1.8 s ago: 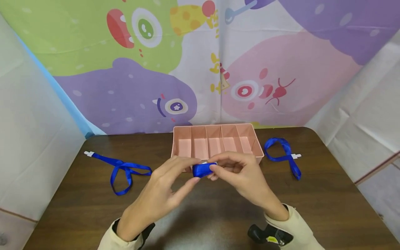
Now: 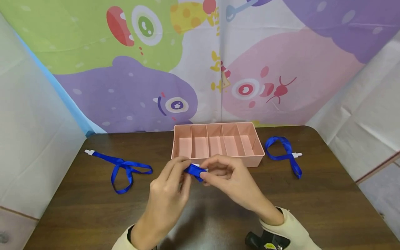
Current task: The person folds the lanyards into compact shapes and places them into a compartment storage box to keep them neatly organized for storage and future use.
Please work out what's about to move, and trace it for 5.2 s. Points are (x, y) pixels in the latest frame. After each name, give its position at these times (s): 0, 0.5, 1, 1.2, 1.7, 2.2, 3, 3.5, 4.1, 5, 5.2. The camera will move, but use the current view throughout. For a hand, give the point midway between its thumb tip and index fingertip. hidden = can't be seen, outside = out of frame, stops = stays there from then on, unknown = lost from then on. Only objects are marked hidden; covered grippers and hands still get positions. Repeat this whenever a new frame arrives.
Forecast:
blue lanyard with white clip: (196, 172) (195, 170) (200, 169) (203, 172) (207, 171) (226, 164) (256, 147) (258, 145) (252, 144) (246, 156) (247, 156)
left hand: (187, 165) (189, 165) (194, 166) (200, 170) (200, 169) (200, 164) (197, 170) (196, 172) unknown
right hand: (199, 170) (198, 170) (204, 163) (205, 164) (209, 166) (228, 158) (257, 144) (258, 141) (251, 140) (241, 154) (241, 153)

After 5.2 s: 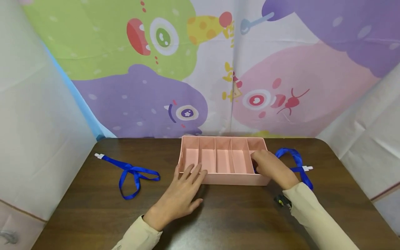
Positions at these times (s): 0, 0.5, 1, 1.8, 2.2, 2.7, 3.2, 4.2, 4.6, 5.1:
blue lanyard with white clip: (296, 165) (296, 165) (296, 165) (296, 165) (297, 167) (299, 165) (313, 162) (289, 200) (240, 195) (238, 171)
right hand: (250, 163) (250, 159) (271, 152) (295, 155) (296, 164) (302, 167) (299, 152) (278, 173) (282, 172) (302, 155)

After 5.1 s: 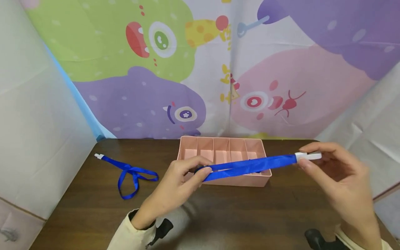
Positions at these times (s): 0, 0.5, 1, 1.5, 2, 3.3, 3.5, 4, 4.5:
blue lanyard with white clip: (228, 169) (228, 171) (241, 171) (250, 168) (250, 166) (247, 151) (245, 150) (241, 143) (227, 145)
left hand: (210, 169) (208, 167) (213, 172) (217, 179) (209, 179) (172, 163) (169, 164) (161, 149) (156, 144)
right hand: (295, 155) (307, 147) (321, 139) (330, 136) (334, 133) (333, 128) (332, 129) (320, 132) (302, 139)

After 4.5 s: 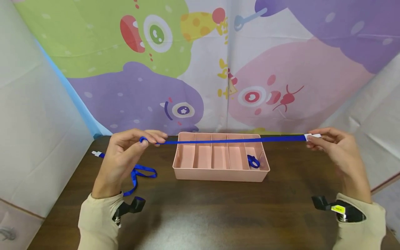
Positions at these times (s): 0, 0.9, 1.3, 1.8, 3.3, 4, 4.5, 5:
blue lanyard with white clip: (225, 141) (219, 148) (222, 162) (218, 180) (205, 186) (206, 195) (205, 199) (214, 192)
left hand: (152, 141) (147, 146) (161, 159) (171, 162) (198, 171) (213, 176) (219, 178) (220, 175)
right hand: (300, 134) (293, 137) (295, 135) (285, 140) (239, 158) (228, 169) (221, 174) (227, 172)

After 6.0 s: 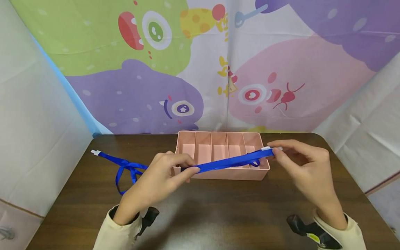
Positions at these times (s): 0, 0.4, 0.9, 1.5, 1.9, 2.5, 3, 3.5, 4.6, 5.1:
blue lanyard with white clip: (227, 162) (224, 158) (225, 154) (221, 166) (220, 155) (216, 153) (218, 147) (224, 153) (218, 148) (221, 148)
left hand: (196, 170) (190, 165) (183, 158) (179, 172) (180, 155) (175, 146) (175, 142) (180, 153) (175, 141) (181, 142)
right hand: (267, 147) (266, 148) (271, 147) (263, 150) (264, 150) (258, 153) (261, 147) (266, 147) (260, 151) (263, 147)

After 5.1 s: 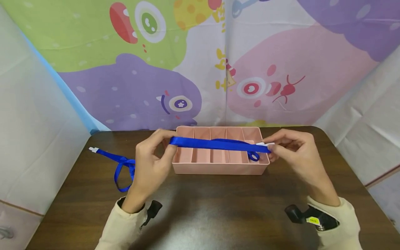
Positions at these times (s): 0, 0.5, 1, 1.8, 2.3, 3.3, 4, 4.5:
blue lanyard with white clip: (219, 144) (221, 148) (223, 155) (221, 149) (218, 148) (216, 147) (218, 160) (219, 148)
left hand: (178, 138) (180, 153) (178, 162) (182, 151) (179, 144) (178, 141) (185, 148) (181, 145)
right hand: (262, 142) (262, 141) (263, 144) (265, 143) (260, 144) (259, 145) (251, 152) (261, 144)

